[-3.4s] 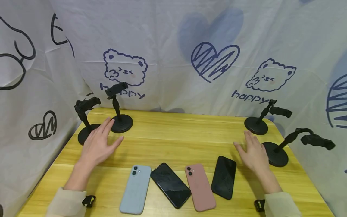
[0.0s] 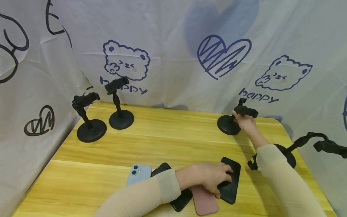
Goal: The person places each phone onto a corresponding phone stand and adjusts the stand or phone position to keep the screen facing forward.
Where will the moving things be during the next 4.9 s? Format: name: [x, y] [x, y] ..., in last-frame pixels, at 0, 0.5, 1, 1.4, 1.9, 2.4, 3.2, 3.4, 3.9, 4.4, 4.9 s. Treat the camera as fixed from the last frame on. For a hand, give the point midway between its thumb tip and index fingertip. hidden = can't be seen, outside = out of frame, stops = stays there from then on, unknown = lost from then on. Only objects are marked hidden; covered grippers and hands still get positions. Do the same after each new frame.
black phone stand with round base: [232, 118] [212, 117] [198, 116] stops
left hand: [222, 186] [222, 186] [221, 185] [220, 168] [205, 116] [200, 104] stops
right hand: [229, 111] [211, 107] [201, 104] [202, 103] [198, 109] [196, 107] [211, 102] [211, 104] [209, 106] [211, 106] [221, 123]

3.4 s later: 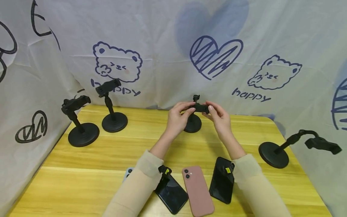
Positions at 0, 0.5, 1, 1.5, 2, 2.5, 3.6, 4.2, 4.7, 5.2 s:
black smartphone: [222, 180] [222, 180] [222, 180] [222, 180] [222, 180] [223, 180] [224, 177] [224, 174] [220, 159] [214, 144]
right hand: [205, 104] [203, 106] [205, 107] [216, 123] [214, 155] [215, 165] [215, 161] [218, 153] [218, 140] [213, 126]

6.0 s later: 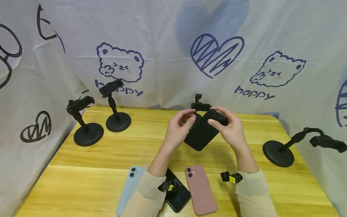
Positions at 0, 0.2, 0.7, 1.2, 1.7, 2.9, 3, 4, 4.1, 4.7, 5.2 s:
black smartphone: [206, 130] [208, 129] [209, 128] [208, 122] [203, 115] [222, 97] [223, 95] [218, 85] [218, 85] [214, 88] [212, 89]
left hand: [193, 114] [197, 121] [199, 127] [197, 123] [193, 117] [188, 102] [189, 103] [191, 106] stops
right hand: [207, 114] [210, 113] [210, 112] [212, 109] [205, 114] [220, 101] [221, 99] [217, 89] [216, 90] [213, 91] [211, 93]

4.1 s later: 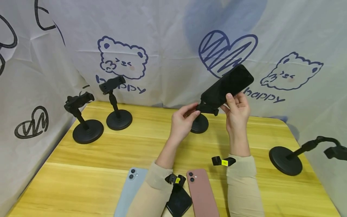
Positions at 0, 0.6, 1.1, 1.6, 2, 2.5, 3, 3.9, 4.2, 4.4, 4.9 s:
black smartphone: [227, 87] [223, 90] [220, 91] [221, 91] [220, 92] [221, 92] [220, 92] stops
right hand: [225, 91] [221, 93] [219, 94] [217, 97] [217, 96] [216, 96] [216, 97] stops

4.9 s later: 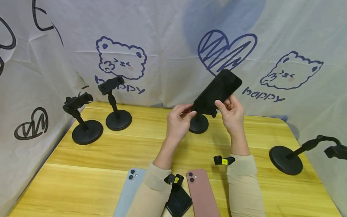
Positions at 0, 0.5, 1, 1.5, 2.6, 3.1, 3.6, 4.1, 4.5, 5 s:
black smartphone: [217, 92] [218, 92] [216, 93] [214, 94] [210, 94] [209, 93] [209, 94] [209, 95] stops

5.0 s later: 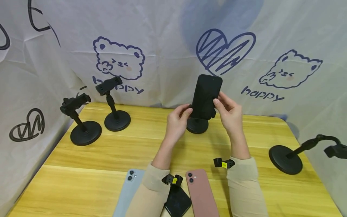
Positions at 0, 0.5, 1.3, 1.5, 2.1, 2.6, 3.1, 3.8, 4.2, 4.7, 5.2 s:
black phone stand with round base: [198, 123] [198, 123] [197, 125] [197, 126] [197, 126] [197, 127] [197, 128] stops
black smartphone: [207, 97] [206, 98] [205, 100] [205, 101] [205, 101] [204, 103] [204, 104] stops
right hand: [213, 95] [215, 93] [213, 97] [212, 98] [214, 93] [213, 95] [212, 97] [211, 100] [214, 97] [241, 102] [281, 128]

